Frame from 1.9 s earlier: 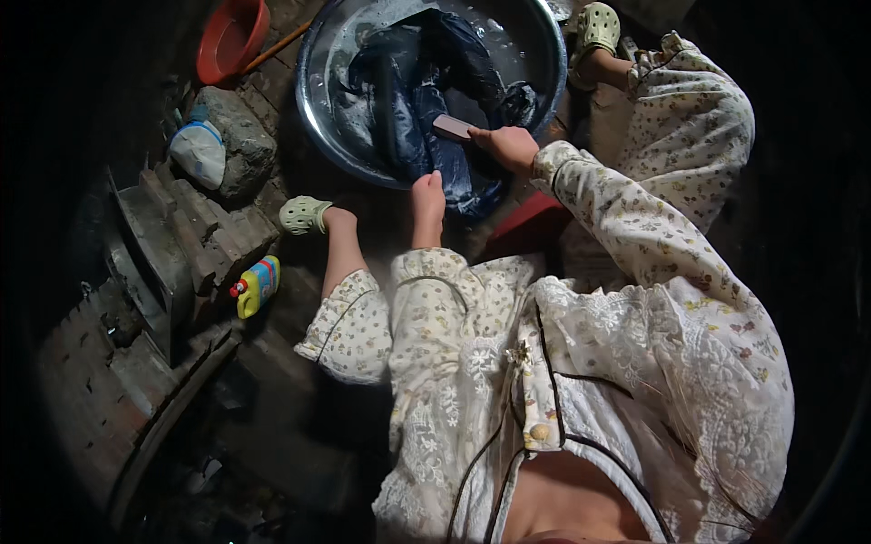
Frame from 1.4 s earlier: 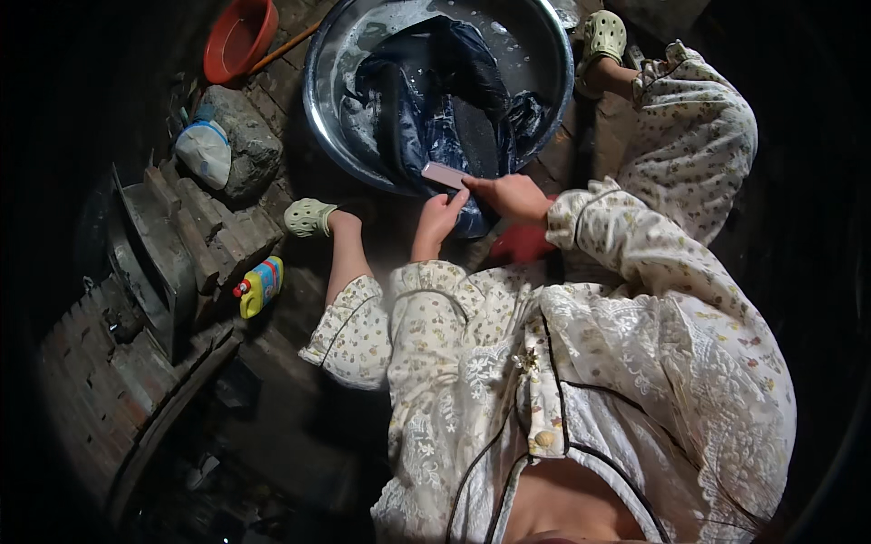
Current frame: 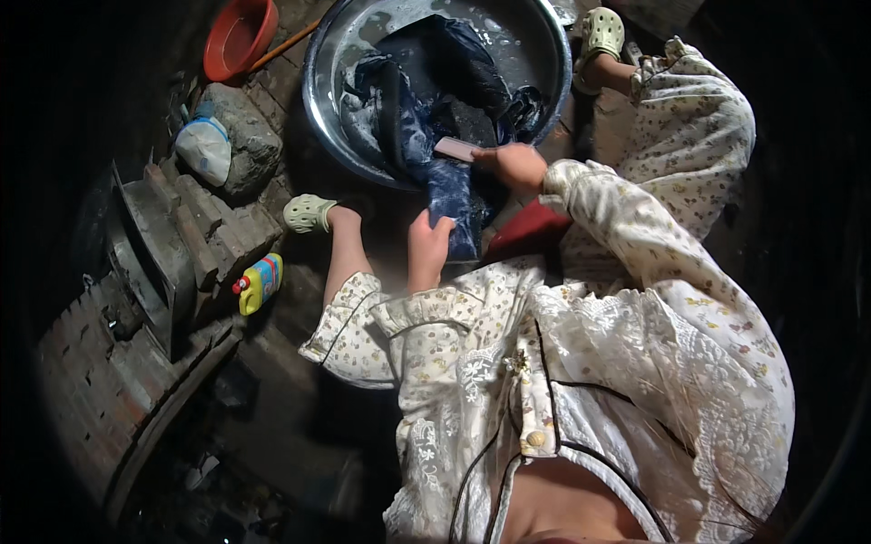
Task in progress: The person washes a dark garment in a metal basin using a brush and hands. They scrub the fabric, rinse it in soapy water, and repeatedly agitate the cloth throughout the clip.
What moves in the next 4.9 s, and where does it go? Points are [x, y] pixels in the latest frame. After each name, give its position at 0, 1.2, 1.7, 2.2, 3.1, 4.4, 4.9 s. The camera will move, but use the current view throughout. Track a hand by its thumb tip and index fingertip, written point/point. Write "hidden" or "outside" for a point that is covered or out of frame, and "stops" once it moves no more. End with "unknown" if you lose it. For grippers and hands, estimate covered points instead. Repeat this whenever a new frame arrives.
dark navy fabric backpack: [438, 120] [404, 155] [401, 161] [400, 151] [418, 106] [438, 106] [430, 109]
pale pink scrub brush: [459, 150] [399, 163] [420, 135] [371, 197] hidden [436, 183] [434, 151]
left hand: [453, 222]/[456, 220] [303, 310]/[305, 270] [307, 305]/[297, 318] [302, 290]/[308, 278] [437, 178]/[438, 173] [429, 196]/[429, 195] [439, 199]/[422, 197]
right hand: [490, 164]/[480, 156] [446, 169]/[430, 156] [441, 160]/[431, 147] [417, 201]/[402, 187] [481, 17]/[470, 29] [472, 196]/[454, 181] [457, 166]/[451, 157]

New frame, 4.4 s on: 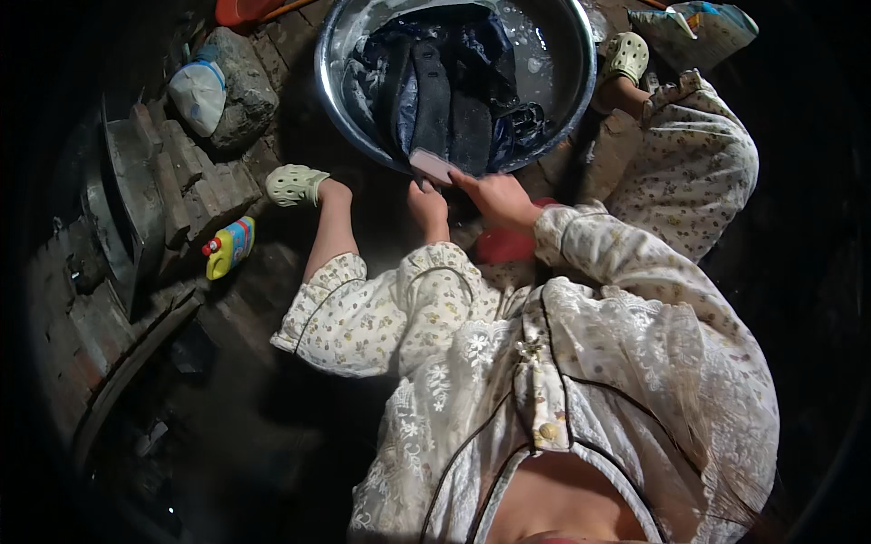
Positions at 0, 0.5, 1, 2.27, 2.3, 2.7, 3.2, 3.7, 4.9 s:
pale pink scrub brush: [435, 167] [437, 135] [464, 177] [429, 152] [434, 160] [452, 180] [436, 151] [457, 186] [439, 142]
left hand: [421, 180]/[420, 179] [432, 184]/[414, 180] [425, 181]/[419, 184] [408, 161]/[422, 153] [408, 161]/[422, 154] [414, 159]/[429, 150] [420, 163]/[439, 151] [418, 162]/[437, 155] [425, 159]/[446, 151]
right hand: [470, 185]/[454, 168] [458, 154]/[452, 144] [490, 202]/[482, 185] [464, 190]/[453, 168] [470, 195]/[459, 173] [485, 205]/[475, 181] [468, 189]/[458, 162] [491, 213]/[476, 184] [471, 182]/[462, 157]

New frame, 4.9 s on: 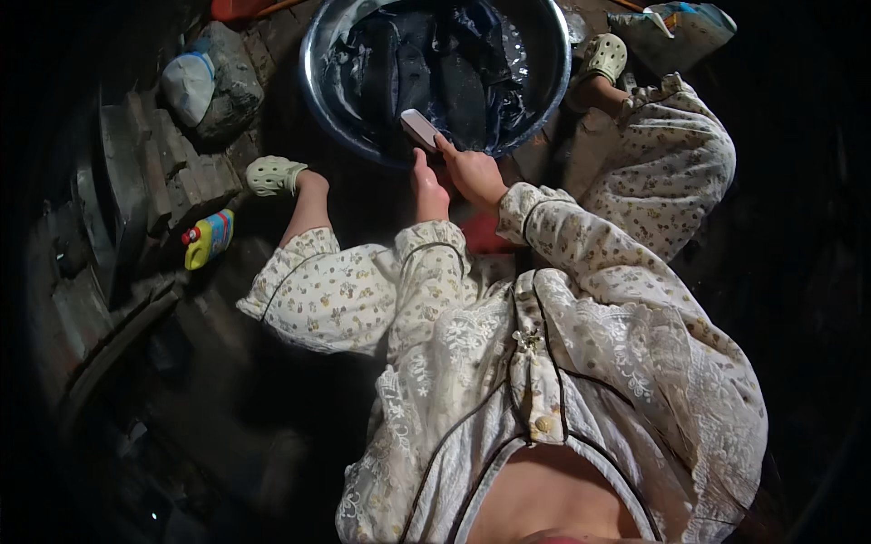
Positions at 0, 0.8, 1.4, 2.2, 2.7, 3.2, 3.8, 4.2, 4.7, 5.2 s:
pale pink scrub brush: [423, 131] [418, 137] [440, 162] [445, 146] [448, 120] [449, 120] [434, 160] [434, 156] [433, 152] [450, 128]
left hand: [409, 151]/[430, 146] [414, 151]/[429, 141] [423, 162]/[431, 160] [424, 163]/[435, 163] [433, 169]/[441, 172] [431, 177]/[437, 177] [432, 170]/[427, 179] [441, 177]/[428, 181] [442, 177]/[432, 185] [435, 178]/[433, 180]
right hand: [454, 169]/[446, 145] [455, 165]/[438, 140] [473, 184]/[459, 165] [476, 170]/[464, 150] [468, 145]/[461, 134] [464, 147]/[457, 137] [467, 186]/[456, 167] [464, 176]/[451, 159] [467, 173]/[459, 157] [466, 158]/[462, 145]

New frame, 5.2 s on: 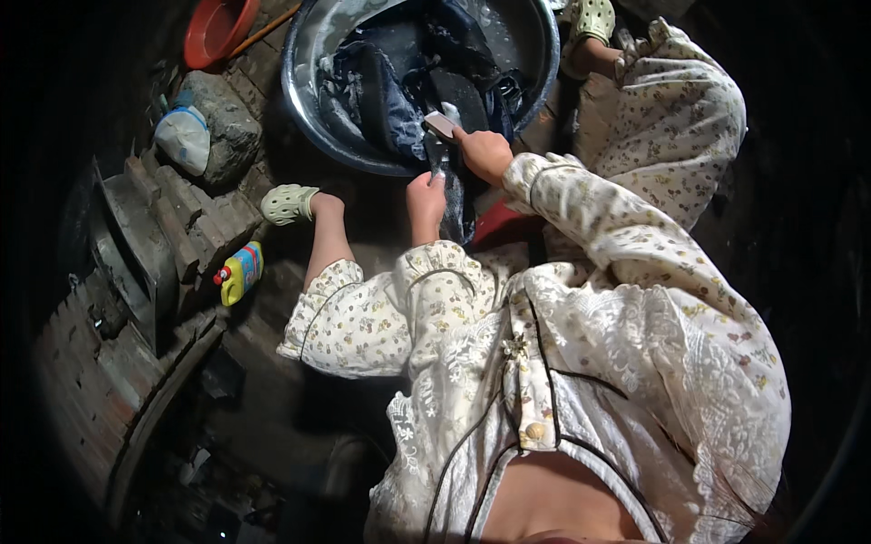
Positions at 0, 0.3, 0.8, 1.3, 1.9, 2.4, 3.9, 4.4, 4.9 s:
dark navy fabric backpack: [425, 90] [422, 92] [424, 96] [413, 91] [438, 68] [446, 67] [412, 89] [416, 83] [422, 76]
pale pink scrub brush: [444, 126] [437, 143] [446, 130] [420, 82] [473, 12] [452, 55] [449, 55] [455, 66] [455, 77]
left hand: [440, 177]/[440, 178] [441, 178]/[438, 181] [438, 177]/[442, 178] [437, 172]/[429, 166] [386, 120]/[380, 119] [413, 84]/[427, 86] [459, 67]/[475, 70] [451, 71]/[459, 50] [459, 67]/[467, 55]
right hand: [467, 154]/[460, 141] [466, 163]/[458, 149] [468, 155]/[462, 144] [442, 93]/[430, 100] [451, 38]/[443, 35] [432, 97]/[436, 100] [480, 97]/[483, 93] [494, 102]/[475, 80] [487, 108]/[474, 86]

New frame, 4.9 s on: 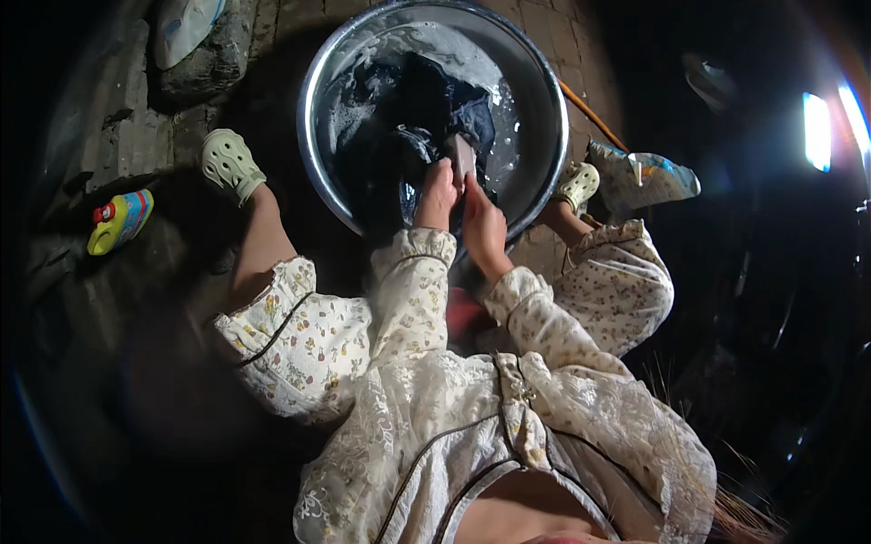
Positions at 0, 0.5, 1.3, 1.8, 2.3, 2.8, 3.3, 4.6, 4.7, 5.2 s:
pale pink scrub brush: [463, 160] [475, 156] [452, 152] [461, 164] [465, 150] [455, 187] [461, 141] [434, 164] [435, 162] [451, 144]
left hand: [451, 149]/[462, 143] [447, 148]/[458, 146] [426, 143]/[439, 142] [449, 146]/[469, 142] [446, 145]/[464, 136] [438, 141]/[459, 135] [451, 159]/[460, 146] [412, 153]/[420, 155] [410, 155]/[415, 159] [427, 147]/[444, 141]
right hand: [471, 200]/[472, 176] [480, 191]/[477, 171] [466, 193]/[465, 173] [465, 202]/[467, 181] [466, 197]/[466, 177] [461, 222]/[460, 204] [470, 183]/[467, 163] [443, 202]/[442, 178] [442, 198]/[441, 176] [454, 190]/[455, 168]

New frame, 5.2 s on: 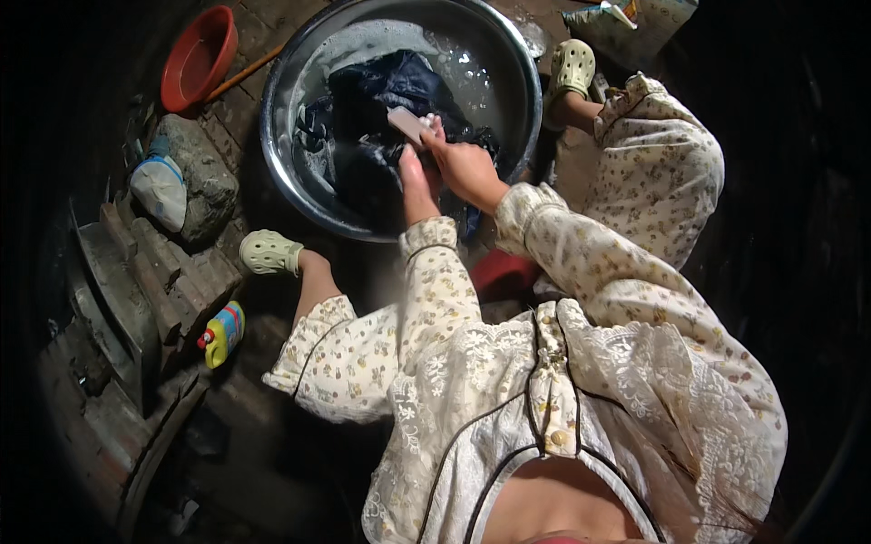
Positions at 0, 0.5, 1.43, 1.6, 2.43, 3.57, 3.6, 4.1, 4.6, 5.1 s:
dark navy fabric backpack: [395, 129] [396, 125] [392, 122] [394, 118] [385, 134] [389, 119] [392, 113] [400, 104] [405, 111] [399, 105]
pale pink scrub brush: [410, 126] [419, 126] [420, 69] [421, 61] [386, 69] [373, 54] [381, 47] [402, 59] [422, 72] [419, 59]
left hand: [407, 136]/[419, 120] [405, 133]/[429, 122] [453, 157]/[421, 123] [447, 143]/[414, 111] [451, 153]/[428, 127] [476, 156]/[457, 144] [476, 157]/[459, 148] [476, 138]/[439, 123] [474, 157]/[462, 150] [420, 149]/[378, 145]
right hand: [441, 162]/[429, 143] [438, 154]/[429, 139] [439, 104]/[432, 94] [439, 97]/[431, 88] [408, 95]/[388, 85] [400, 82]/[404, 78] [404, 80]/[405, 72] [417, 94]/[418, 85] [427, 111]/[421, 100] [416, 93]/[428, 76]

